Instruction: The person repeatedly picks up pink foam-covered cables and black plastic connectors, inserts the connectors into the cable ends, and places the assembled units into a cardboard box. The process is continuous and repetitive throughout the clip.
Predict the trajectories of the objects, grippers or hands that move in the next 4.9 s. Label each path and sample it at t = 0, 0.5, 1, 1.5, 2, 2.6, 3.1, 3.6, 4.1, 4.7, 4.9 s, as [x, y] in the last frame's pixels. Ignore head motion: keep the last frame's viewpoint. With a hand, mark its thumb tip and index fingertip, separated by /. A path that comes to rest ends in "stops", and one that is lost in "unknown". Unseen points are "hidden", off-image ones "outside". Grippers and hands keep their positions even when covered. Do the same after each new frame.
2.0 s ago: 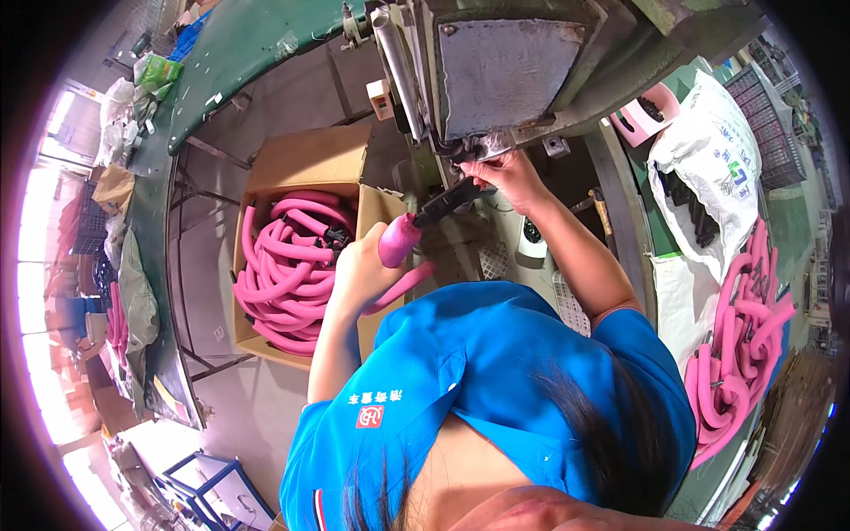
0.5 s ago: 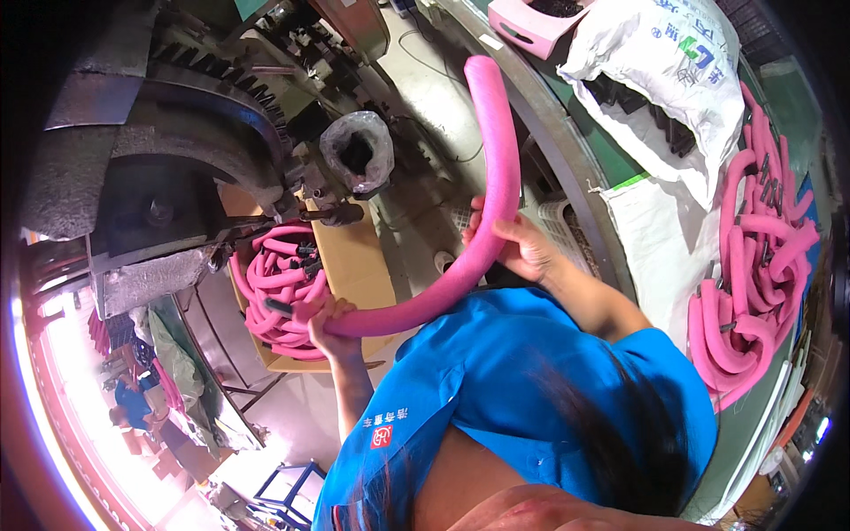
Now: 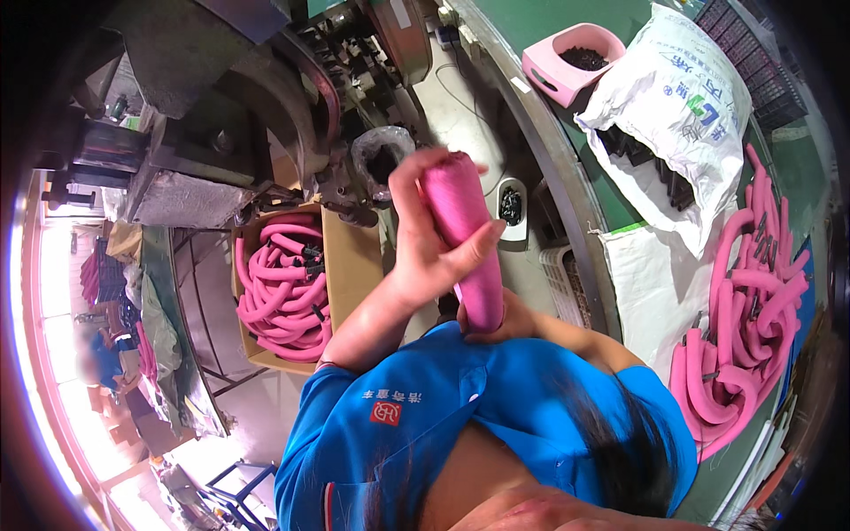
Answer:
pink foam-covered cable: [475, 272] [475, 275] [486, 287] [459, 286] [484, 290] [468, 290] [472, 277] [469, 273] [440, 279] [446, 319] [449, 338]
black plastic connector: hidden hidden hidden hidden [424, 195] [477, 185] [494, 167] [487, 169] [497, 182] [510, 200] [487, 202]
black plastic connector: hidden hidden hidden hidden hidden hidden hidden hidden hidden [517, 255] [507, 271]
left hand: [497, 227]/[428, 148] [511, 295]/[454, 229] [455, 288]/[433, 233] [429, 213]/[393, 201] [503, 324]/[460, 259] [495, 328]/[474, 250] [489, 318]/[474, 237] [482, 303]/[477, 242] [450, 318]/[439, 248] [447, 354]/[465, 289] [451, 372]/[473, 310]
right hand: [469, 344]/[464, 322] [468, 341]/[465, 319] [465, 347]/[456, 324] [462, 348]/[455, 328] [458, 348]/[445, 318] [455, 348]/[443, 305] [466, 300]/[489, 211] [457, 254]/[480, 255] [641, 164]/[646, 159] [524, 250]/[493, 251] [502, 268]/[487, 273]

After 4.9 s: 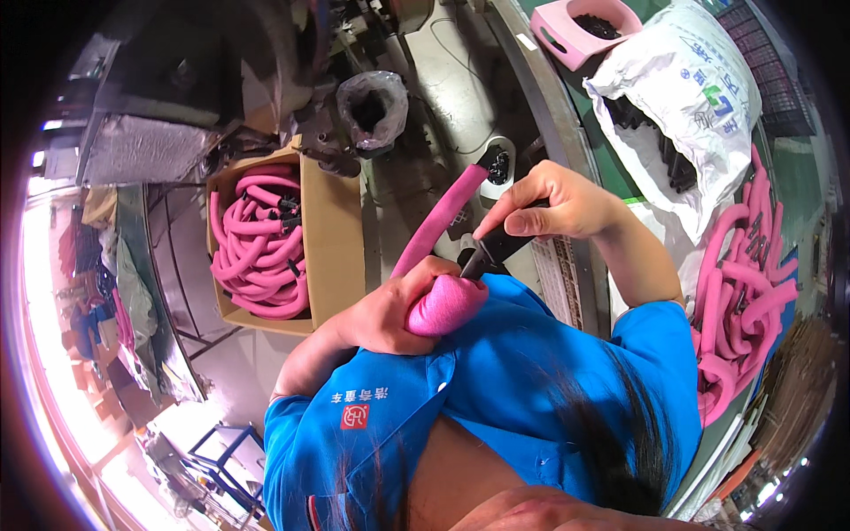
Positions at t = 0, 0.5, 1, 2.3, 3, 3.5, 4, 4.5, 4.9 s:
pink foam-covered cable: [438, 305] [389, 284] [311, 202] [309, 207] [285, 269] [202, 282] hidden hidden hidden
pink foam-covered cable: hidden hidden hidden hidden hidden hidden hidden [671, 373] [630, 297]
black plastic connector: [510, 236] [423, 224] [325, 136] [346, 126] [306, 196] [190, 226] hidden hidden hidden
left hand: [438, 342]/[466, 276] [396, 318]/[406, 255] [322, 222]/[313, 166] [319, 215]/[322, 159] [289, 288]/[302, 236] [213, 288]/[201, 259] [273, 216]/[270, 189] [332, 230]/[337, 203] [519, 270]/[554, 221]
right hand: [507, 232]/[485, 236] [396, 177]/[426, 192] [334, 89]/[344, 90] [361, 91]/[371, 72] [319, 131]/[332, 142] [483, 177]/[483, 174] [458, 204]/[460, 201] [664, 327]/[680, 335] [657, 256]/[669, 244]

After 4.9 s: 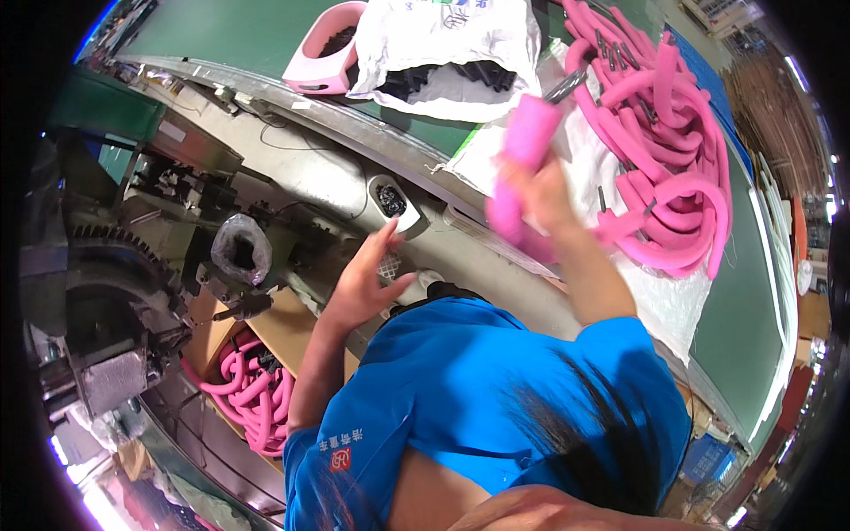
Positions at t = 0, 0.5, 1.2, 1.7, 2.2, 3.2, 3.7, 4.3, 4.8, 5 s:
pink foam-covered cable: [511, 212] [283, 378] [317, 321] [315, 352] [260, 365] [242, 347] [244, 345] [274, 396] [289, 408] [288, 409]
black plastic connector: hidden hidden [360, 201] [328, 285] [245, 301] [242, 271] [250, 267] [265, 331] [280, 356] [274, 356]
left hand: [412, 276]/[399, 218] [303, 392]/[273, 353] [335, 327]/[310, 299] [330, 351]/[311, 335] [266, 356]/[244, 338] [244, 338]/[233, 323] [245, 337]/[236, 326] [280, 386]/[269, 372] [301, 399]/[291, 391] [297, 403]/[284, 393]
right hand: [496, 160]/[504, 139] [416, 85]/[422, 81] [368, 182]/[354, 184] [320, 266]/[325, 273] [226, 283]/[246, 285] [237, 239]/[244, 233] [242, 236]/[245, 223] [249, 248]/[249, 248] [242, 239]/[251, 225] [241, 238]/[245, 226]

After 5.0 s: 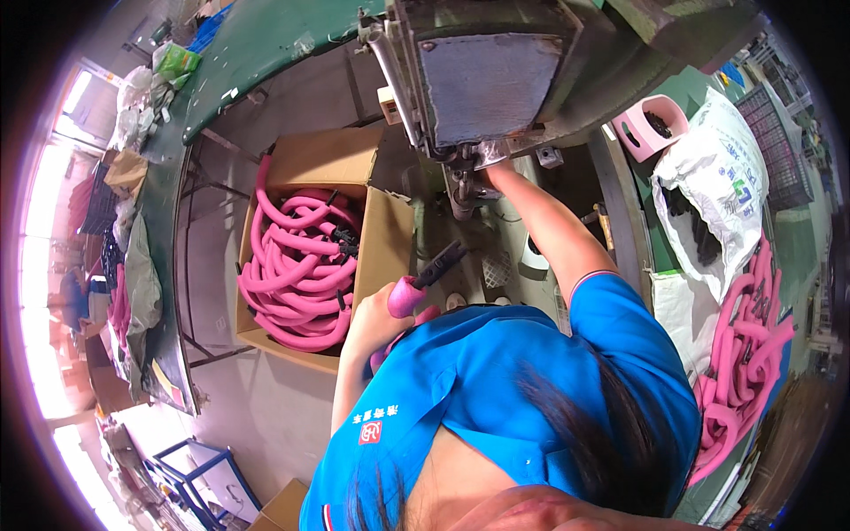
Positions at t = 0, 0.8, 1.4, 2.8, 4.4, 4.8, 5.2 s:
pink foam-covered cable: [398, 308] [398, 294] [444, 292] [586, 270] [608, 278] [567, 256] [571, 277]
black plastic connector: [444, 260] [445, 239] [499, 259] hidden hidden hidden hidden
left hand: [419, 313]/[408, 293] [413, 300]/[407, 270] [454, 309]/[451, 279] [599, 241]/[583, 176] [606, 302]/[601, 269] [580, 279]/[568, 255] [581, 300]/[569, 270]
right hand: [475, 149]/[482, 146] [465, 173]/[474, 171] [510, 179]/[487, 196] [561, 322]/[564, 311] [628, 254]/[644, 264] [639, 207]/[634, 205] [685, 223]/[695, 223]

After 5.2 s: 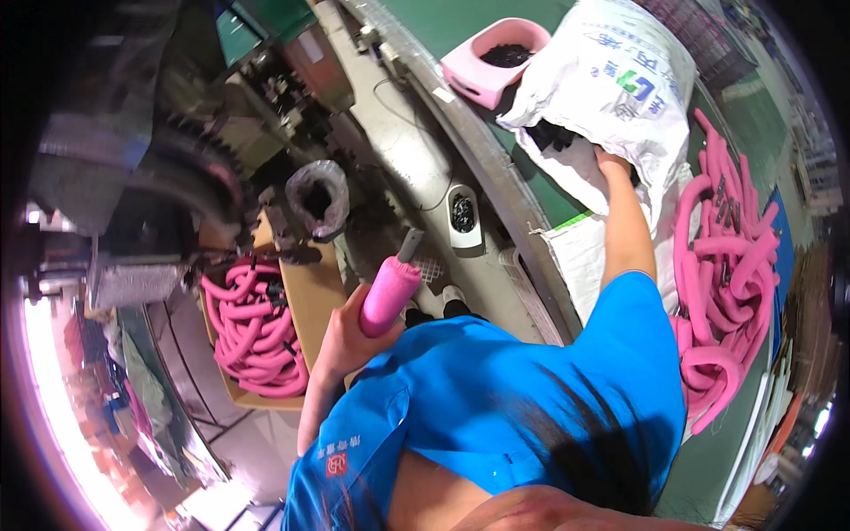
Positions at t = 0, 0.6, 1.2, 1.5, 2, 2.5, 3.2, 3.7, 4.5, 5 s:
pink foam-covered cable: [385, 303] [388, 317] [343, 350] [311, 320] [292, 292] [291, 286] [282, 285] [280, 355] [298, 371] [220, 394]
black plastic connector: hidden [404, 233] hidden hidden hidden hidden hidden hidden [333, 313] hidden
black plastic connector: hidden [450, 250] [341, 303] [315, 264] [290, 236] [317, 225] [289, 222] [282, 295] [365, 364] [273, 333]
left hand: [402, 323]/[384, 295] [392, 334]/[385, 303] [349, 365]/[333, 340] [311, 332]/[299, 317] [293, 305]/[286, 281] [292, 303]/[286, 278] [284, 302]/[278, 279] [281, 370]/[277, 349] [345, 377]/[338, 363] [255, 367]/[248, 357]
right hand: [596, 147]/[612, 140] [469, 222]/[456, 232] [335, 277]/[341, 286] [305, 229]/[317, 243] [286, 207]/[285, 199] [317, 189]/[324, 181] [305, 186]/[305, 187] [279, 244]/[274, 237] [329, 356]/[346, 355] [369, 286]/[367, 298]

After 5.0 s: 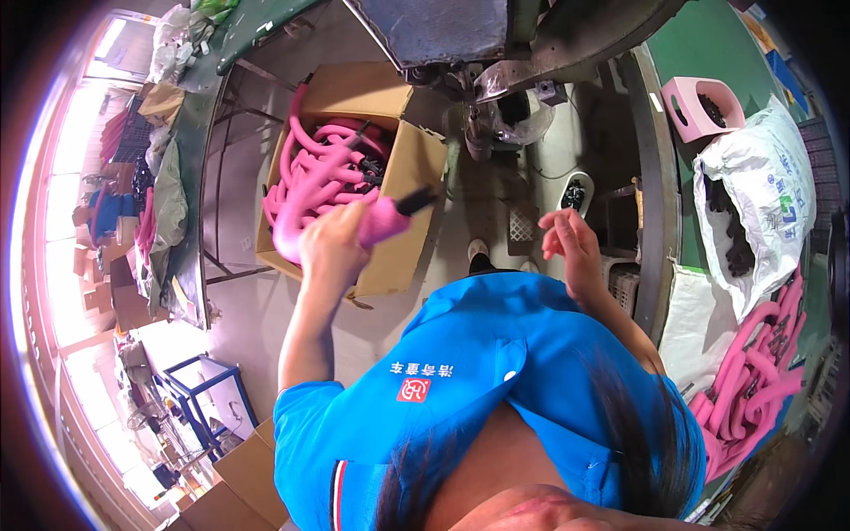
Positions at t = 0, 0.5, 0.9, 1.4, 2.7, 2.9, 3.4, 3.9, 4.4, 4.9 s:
pink foam-covered cable: [295, 239] [318, 172] hidden hidden hidden hidden hidden hidden hidden hidden
pink foam-covered cable: hidden hidden [661, 449] [641, 378] [575, 276] [579, 272] [515, 260] [442, 168] [414, 199] [436, 167]
black plastic connector: hidden hidden hidden hidden [707, 246] [692, 268] [610, 233] [494, 115] [489, 114] [499, 127]
left hand: [364, 228]/[366, 213] [462, 192]/[464, 165] [471, 245]/[475, 229] [613, 331]/[641, 299] [586, 293]/[592, 264] [586, 289]/[596, 260] [518, 279]/[523, 250] [460, 174]/[441, 158] [441, 178]/[442, 157] [451, 160]/[444, 136]
right hand: [561, 216]/[544, 224] [615, 270]/[612, 267] [677, 401]/[692, 412] [674, 322]/[682, 309] [706, 232]/[695, 230] [709, 257]/[681, 250] [614, 212]/[586, 229] [498, 91]/[501, 86] [498, 85]/[493, 95] [502, 96]/[508, 86]

